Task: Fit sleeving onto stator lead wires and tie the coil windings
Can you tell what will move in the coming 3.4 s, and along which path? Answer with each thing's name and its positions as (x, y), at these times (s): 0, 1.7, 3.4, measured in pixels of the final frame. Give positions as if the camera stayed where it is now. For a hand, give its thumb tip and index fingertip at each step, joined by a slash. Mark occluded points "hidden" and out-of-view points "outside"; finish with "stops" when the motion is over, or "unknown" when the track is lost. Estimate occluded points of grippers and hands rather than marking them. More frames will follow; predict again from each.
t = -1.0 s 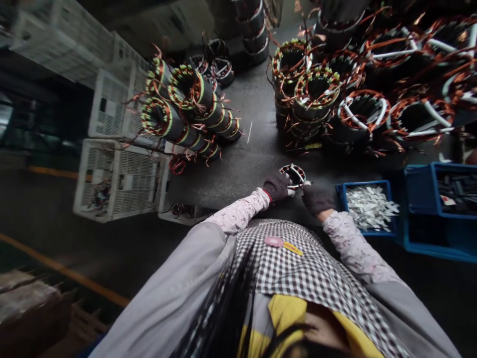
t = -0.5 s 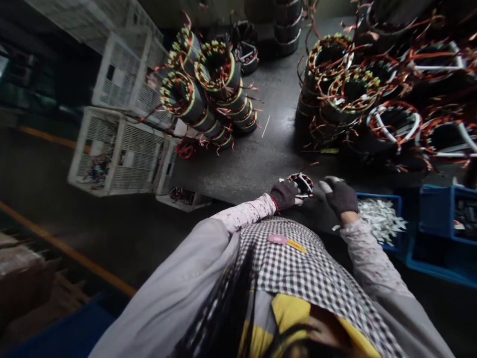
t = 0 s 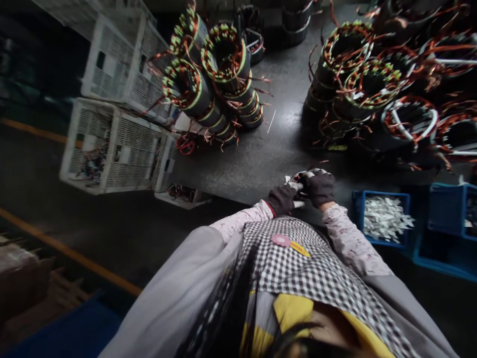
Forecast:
left hand: (300, 200)/(301, 186) (309, 183)/(306, 182) unknown
right hand: (303, 180)/(305, 177) (308, 185)/(310, 174) (370, 205)/(369, 199)

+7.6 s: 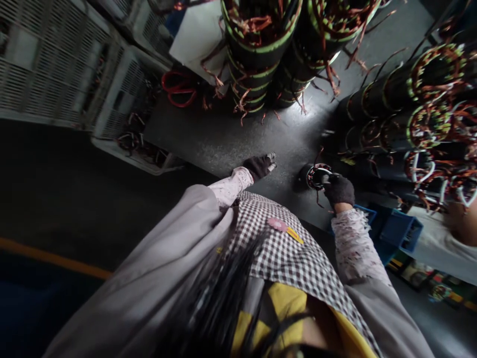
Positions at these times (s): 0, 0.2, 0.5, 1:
green-handled hand tool: hidden hidden (336, 199) (337, 218)
left hand: (273, 166)/(271, 154) (276, 169)/(280, 163) (304, 195)/(307, 189) (317, 216)/(321, 205)
right hand: (326, 178)/(327, 181) (349, 173)/(345, 177) (348, 198)/(345, 198) (356, 226)/(346, 220)

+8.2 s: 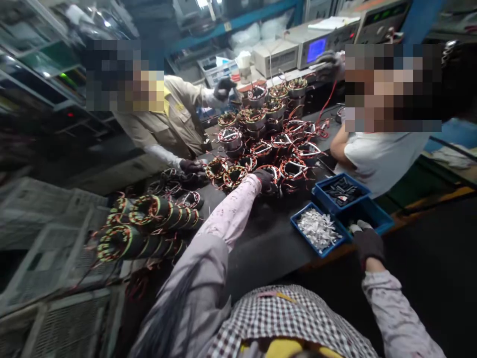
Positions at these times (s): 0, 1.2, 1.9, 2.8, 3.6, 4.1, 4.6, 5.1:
large stator with orange leads and white sleeving: (270, 180) (238, 250) (241, 249) (239, 251) (240, 248) (229, 253) (235, 252) (235, 252)
left hand: (267, 191)/(270, 182) (201, 247)/(202, 236) (226, 251)/(230, 239) (227, 250)/(227, 243) (194, 253)/(201, 253) (222, 260)/(234, 257) (215, 257)/(214, 250) (206, 244)/(212, 243)
right hand: (350, 226)/(350, 223) (257, 243)/(259, 241) (253, 261)/(256, 258) (239, 265)/(255, 267) (232, 256)/(231, 255) (219, 267)/(226, 258) (305, 238)/(304, 231) (242, 269)/(247, 264)

